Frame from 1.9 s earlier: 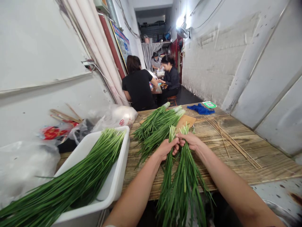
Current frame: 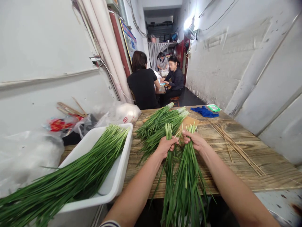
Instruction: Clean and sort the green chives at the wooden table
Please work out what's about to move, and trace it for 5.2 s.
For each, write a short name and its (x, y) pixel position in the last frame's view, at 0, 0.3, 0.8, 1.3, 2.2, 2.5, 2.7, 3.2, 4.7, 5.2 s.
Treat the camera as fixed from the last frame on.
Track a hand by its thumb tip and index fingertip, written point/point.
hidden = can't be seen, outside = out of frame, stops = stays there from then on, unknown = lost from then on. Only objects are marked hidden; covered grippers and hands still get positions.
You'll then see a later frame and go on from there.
left hand: (180, 138)/(176, 141) (179, 138)/(176, 140) (180, 139)/(178, 142) (180, 138)/(178, 143) (178, 138)/(178, 141) (178, 138)/(179, 142) (179, 139)/(179, 142) (178, 138)/(177, 141) (175, 133)/(179, 140) (178, 135)/(180, 142)

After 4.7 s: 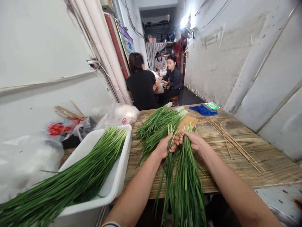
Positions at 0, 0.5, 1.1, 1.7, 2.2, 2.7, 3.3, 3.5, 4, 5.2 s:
left hand: (174, 132)/(178, 139) (177, 135)/(179, 142) (177, 135)/(180, 142) (179, 137)/(178, 141) (178, 139)/(178, 143) (175, 138)/(174, 141) (177, 138)/(175, 142) stops
right hand: (180, 129)/(184, 135) (178, 132)/(181, 136) (177, 133)/(183, 138) (177, 135)/(181, 138) (182, 128)/(188, 132) (179, 135)/(180, 132) (177, 135)/(183, 137) (177, 134)/(182, 136) (185, 127)/(190, 131) (180, 134)/(185, 134)

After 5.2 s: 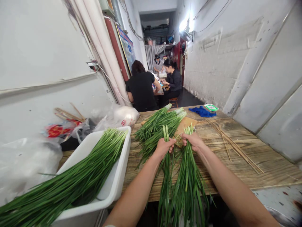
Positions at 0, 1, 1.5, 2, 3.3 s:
right hand: (179, 135)/(184, 136) (179, 136)/(185, 137) (182, 136)/(186, 136) (183, 131)/(187, 132) (184, 126)/(188, 131)

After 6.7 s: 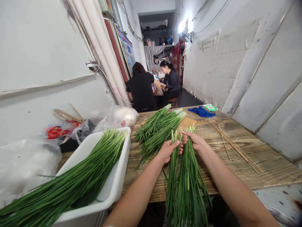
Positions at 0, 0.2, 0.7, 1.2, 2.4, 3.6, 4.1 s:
thin bunch of green chives: (172, 175) (171, 176) (170, 175) (169, 175) stops
left hand: (182, 141)/(181, 143) (181, 142)/(179, 143) (180, 142)/(177, 142) (179, 140)/(176, 143) (176, 142)/(175, 146) (173, 139)/(172, 142) (175, 137)/(176, 141)
right hand: (180, 131)/(186, 136) (180, 132)/(185, 135) (179, 133)/(185, 135) (180, 132)/(185, 135) (186, 130)/(191, 131) (181, 135)/(185, 137) (180, 130)/(184, 135)

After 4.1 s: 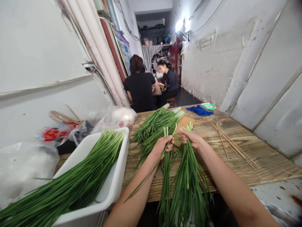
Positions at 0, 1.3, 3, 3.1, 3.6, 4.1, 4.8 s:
right hand: (179, 129)/(183, 134) (177, 133)/(182, 135) (180, 129)/(187, 132) (180, 130)/(186, 132) (179, 130)/(181, 134) (175, 136)/(181, 138) (176, 137)/(181, 138)

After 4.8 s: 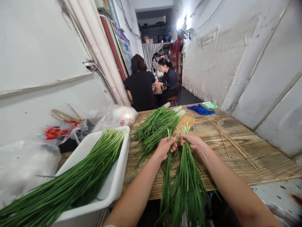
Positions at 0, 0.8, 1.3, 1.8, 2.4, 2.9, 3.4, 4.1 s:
right hand: (176, 136)/(181, 137) (178, 130)/(184, 133) (183, 125)/(187, 130) unknown

